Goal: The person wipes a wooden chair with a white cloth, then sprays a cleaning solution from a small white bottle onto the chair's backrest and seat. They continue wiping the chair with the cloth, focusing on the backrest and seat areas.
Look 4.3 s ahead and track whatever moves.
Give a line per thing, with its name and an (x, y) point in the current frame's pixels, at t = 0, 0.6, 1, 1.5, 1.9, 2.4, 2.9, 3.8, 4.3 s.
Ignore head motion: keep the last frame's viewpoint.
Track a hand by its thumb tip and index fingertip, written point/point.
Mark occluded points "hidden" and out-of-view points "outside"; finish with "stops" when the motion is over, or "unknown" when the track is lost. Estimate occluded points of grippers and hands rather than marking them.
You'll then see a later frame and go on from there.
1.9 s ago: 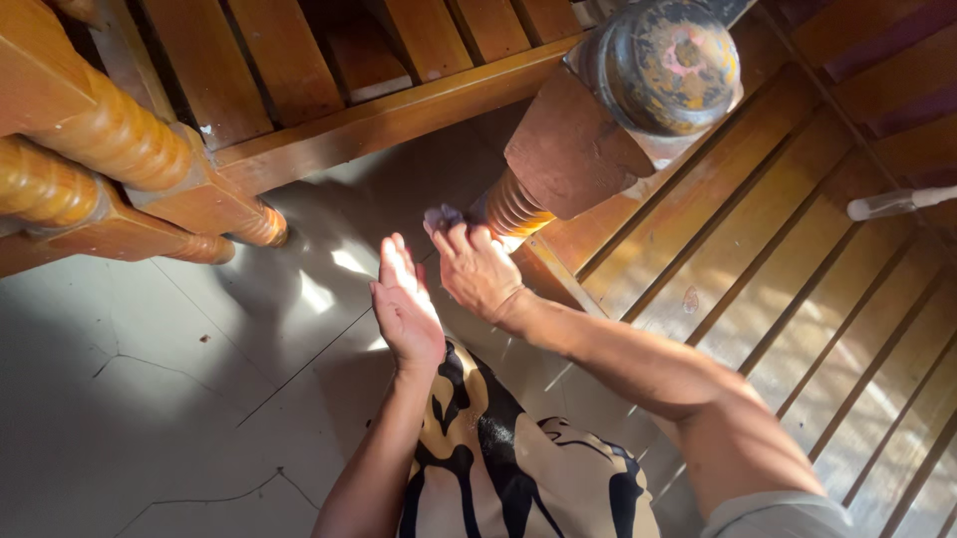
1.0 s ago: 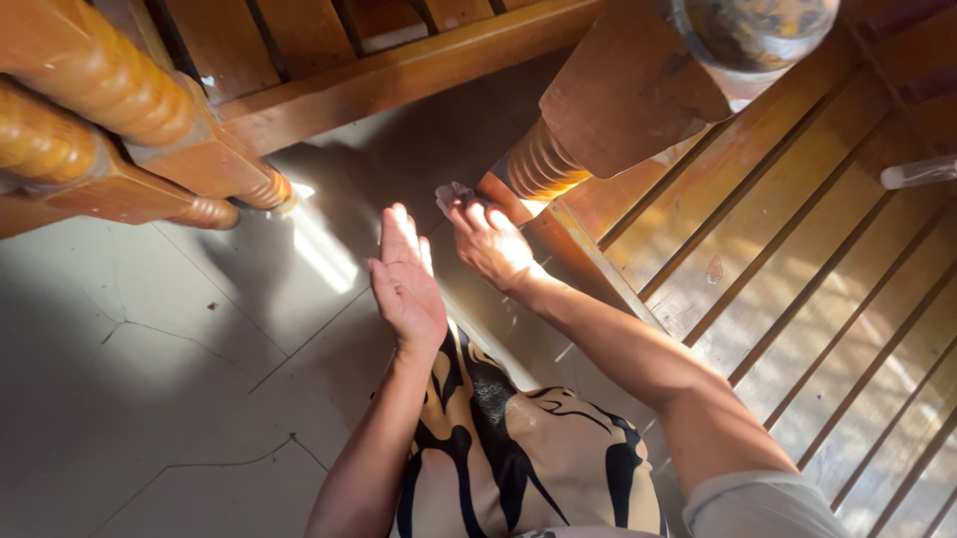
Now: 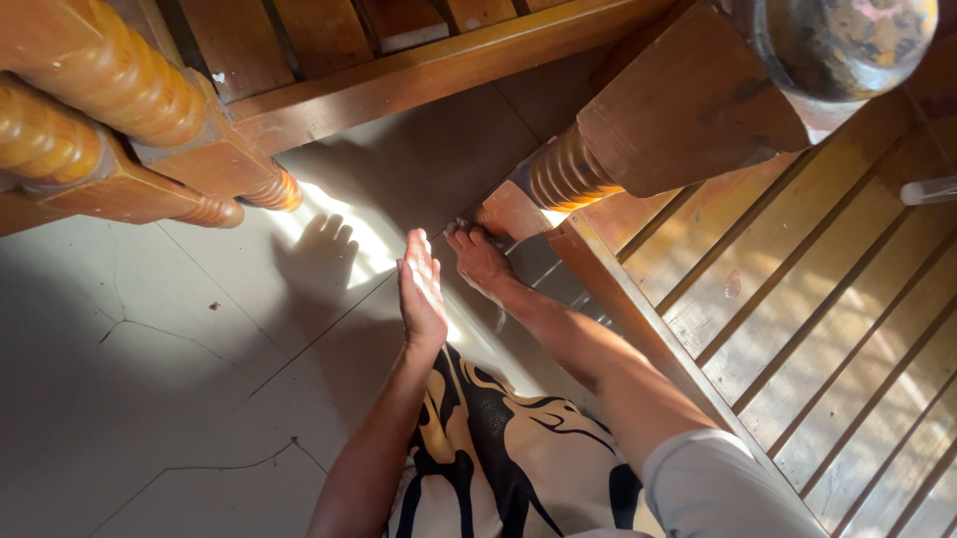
white cloth: (456, 229) (497, 184) (539, 151) (554, 130) (557, 114) (508, 140) (546, 153) (522, 164) (523, 188)
left hand: (399, 261)/(414, 231) (407, 249)/(435, 204) (435, 238)/(464, 189) (427, 228)/(458, 176) (420, 244)/(449, 190) (410, 243)/(445, 187) (409, 238)/(450, 178) (393, 264)/(433, 206) (374, 290)/(414, 226)
right hand: (466, 259)/(470, 242) (510, 232)/(509, 200) (550, 221)/(556, 194) (543, 174)/(543, 154) (527, 142)/(537, 127) (488, 205)/(507, 167) (495, 200)/(520, 179) (499, 231)/(517, 192) (489, 238)/(504, 217)

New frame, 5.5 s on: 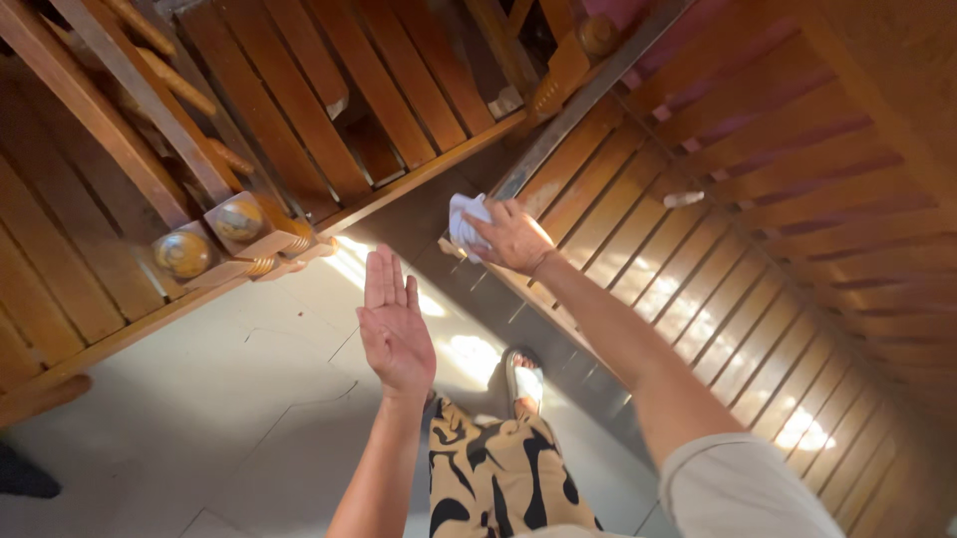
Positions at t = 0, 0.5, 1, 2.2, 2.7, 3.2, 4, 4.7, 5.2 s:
white cloth: (468, 223) (460, 222) (468, 223) (612, 82) (632, 69) (615, 136) (572, 245) (565, 323) (547, 313)
left hand: (357, 311)/(373, 254) (350, 303)/(374, 251) (404, 277)/(413, 236) (550, 119)/(563, 92) (554, 123)/(567, 101) (586, 172)/(584, 161) (577, 257)/(571, 246) (528, 285)/(538, 274) (521, 291)/(530, 282)
right hand: (477, 250)/(465, 212) (462, 247)/(459, 212) (475, 227)/(465, 205) (612, 89)/(614, 61) (632, 78)/(647, 40) (644, 137)/(651, 125) (600, 250)/(596, 233) (586, 310)/(604, 305) (559, 299)/(584, 287)

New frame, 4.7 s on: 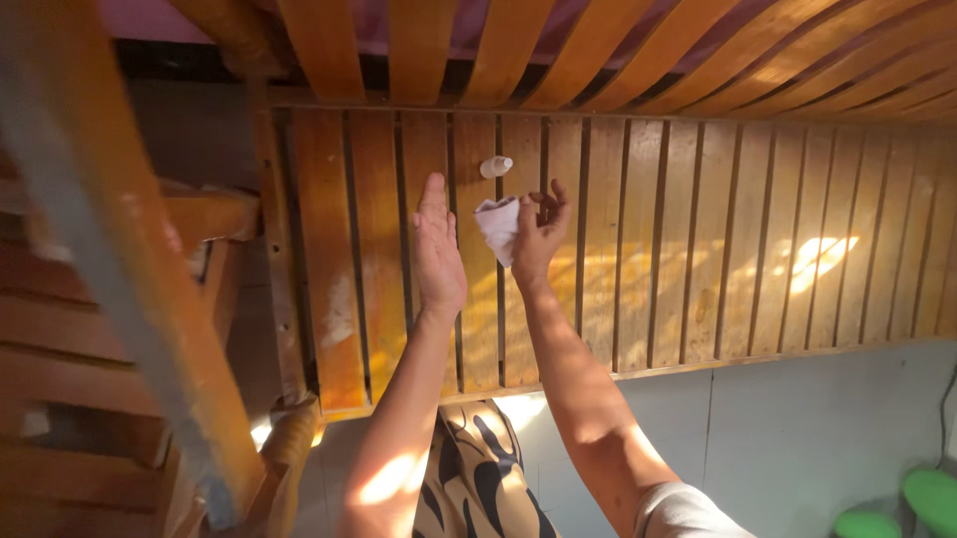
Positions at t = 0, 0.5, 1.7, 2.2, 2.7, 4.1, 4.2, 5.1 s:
white cloth: (498, 227) (468, 209) (484, 313) hidden hidden outside outside hidden
small white spray bottle: (495, 167) (495, 167) (587, 191) (775, 344) hidden hidden hidden hidden
left hand: (415, 218)/(431, 176) (412, 208)/(427, 177) (361, 358)/(392, 247) unknown
right hand: (527, 201)/(552, 181) (482, 182)/(517, 150) (543, 224)/(585, 172) (703, 494)/(801, 325) unknown

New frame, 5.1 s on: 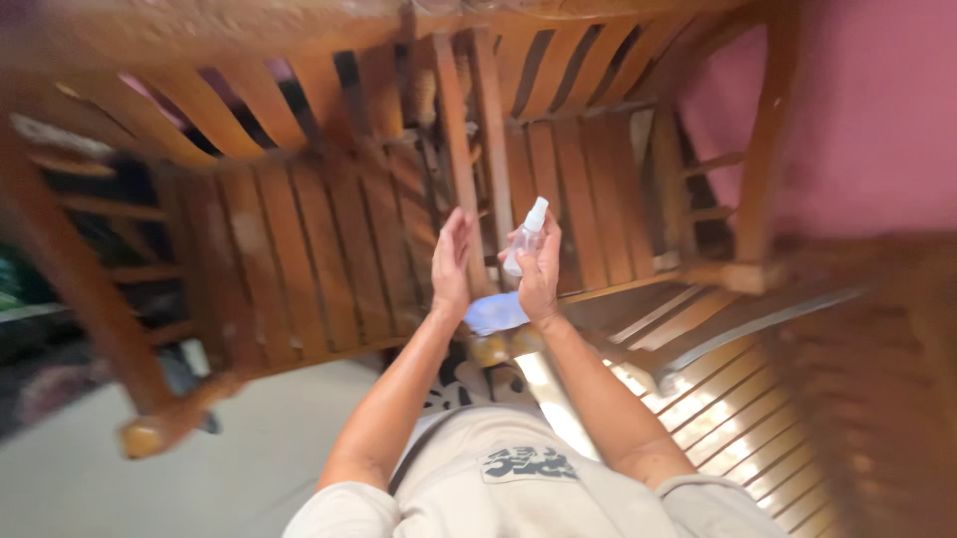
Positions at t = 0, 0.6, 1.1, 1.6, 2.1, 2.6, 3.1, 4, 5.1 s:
small white spray bottle: (526, 236) (449, 216) (440, 184) (471, 73) (483, 47) (477, 42) (479, 49) (477, 29) (479, 52)
left hand: (442, 233)/(457, 212) (344, 177)/(384, 145) (318, 134)/(357, 106) (321, 32)/(355, 9) (329, 4)/outside (347, 19)/(370, 1) (342, 17)/outside (338, 27)/(358, 5) (334, 42)/(352, 19)
right hand: (517, 253)/(539, 206) (444, 218)/(477, 176) (433, 183)/(465, 135) (459, 72)/(495, 20) (495, 32)/outside (460, 44)/outside (468, 47)/(486, 8) (467, 38)/outside (471, 59)/(489, 12)

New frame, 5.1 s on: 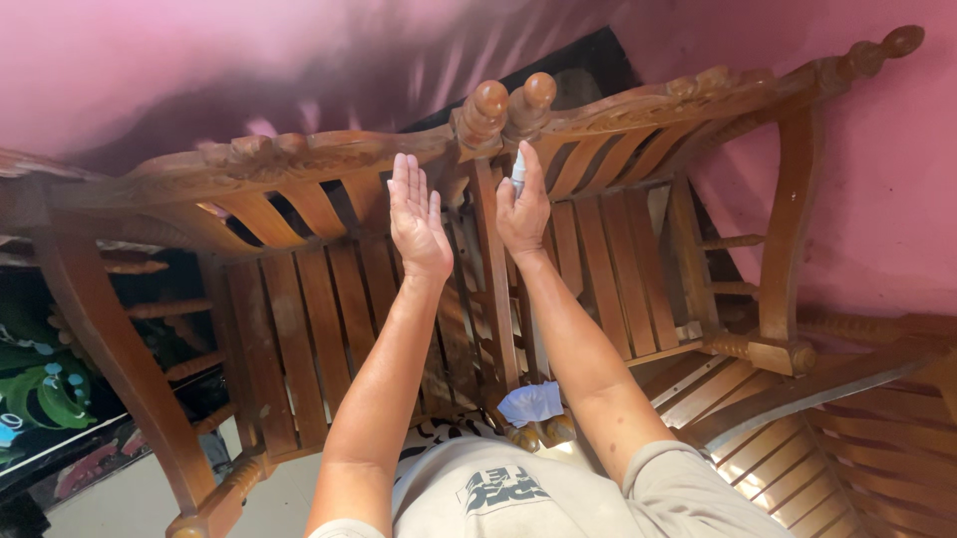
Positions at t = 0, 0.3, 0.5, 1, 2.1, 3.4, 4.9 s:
small white spray bottle: (517, 176) (522, 174) (522, 169) (515, 188) (504, 224) (419, 198) (250, 198)
left hand: (388, 184)/(402, 154) (388, 183)/(402, 154) (389, 183)/(403, 155) (386, 195)/(398, 168) (350, 237)/(368, 207) (241, 236)/(272, 206) (87, 262)/(130, 221)
right hand: (509, 181)/(527, 144) (511, 177)/(532, 145) (510, 172)/(533, 138) (505, 195)/(525, 162) (496, 229)/(516, 199) (410, 206)/(426, 170) (248, 207)/(238, 160)

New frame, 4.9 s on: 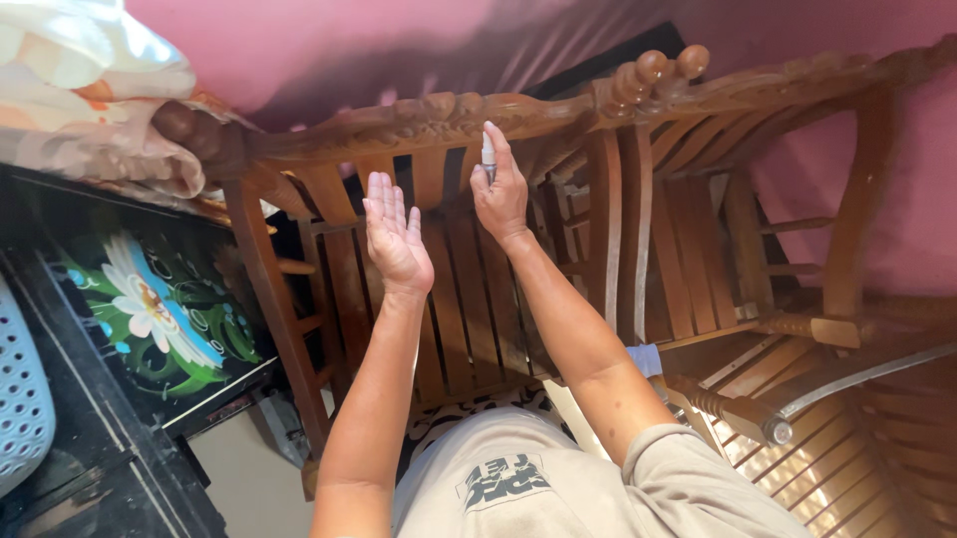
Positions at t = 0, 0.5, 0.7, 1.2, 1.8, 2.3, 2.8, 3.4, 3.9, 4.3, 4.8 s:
small white spray bottle: (489, 157) (448, 165) (435, 163) (400, 171) (330, 173) (297, 186) (272, 198) (295, 193) (377, 185) (437, 180) (473, 178)
left hand: (363, 202)/(375, 172) (321, 201)/(333, 167) (304, 198)/(318, 164) (278, 212)/(292, 176) (223, 256)/(239, 217) (205, 281)/(220, 241) (201, 295)/(213, 256) (206, 293)/(220, 254) (232, 279)/(247, 241) (266, 262)/(280, 227) (303, 248)/(314, 215)
right hand: (479, 166)/(492, 122) (442, 172)/(447, 131) (429, 174)/(433, 129) (399, 183)/(394, 139) (328, 185)/(316, 142) (300, 201)/(280, 157) (276, 214)/(253, 169) (293, 204)/(277, 164) (370, 193)/(374, 159) (429, 188)/(443, 155) (464, 182)/(482, 151)

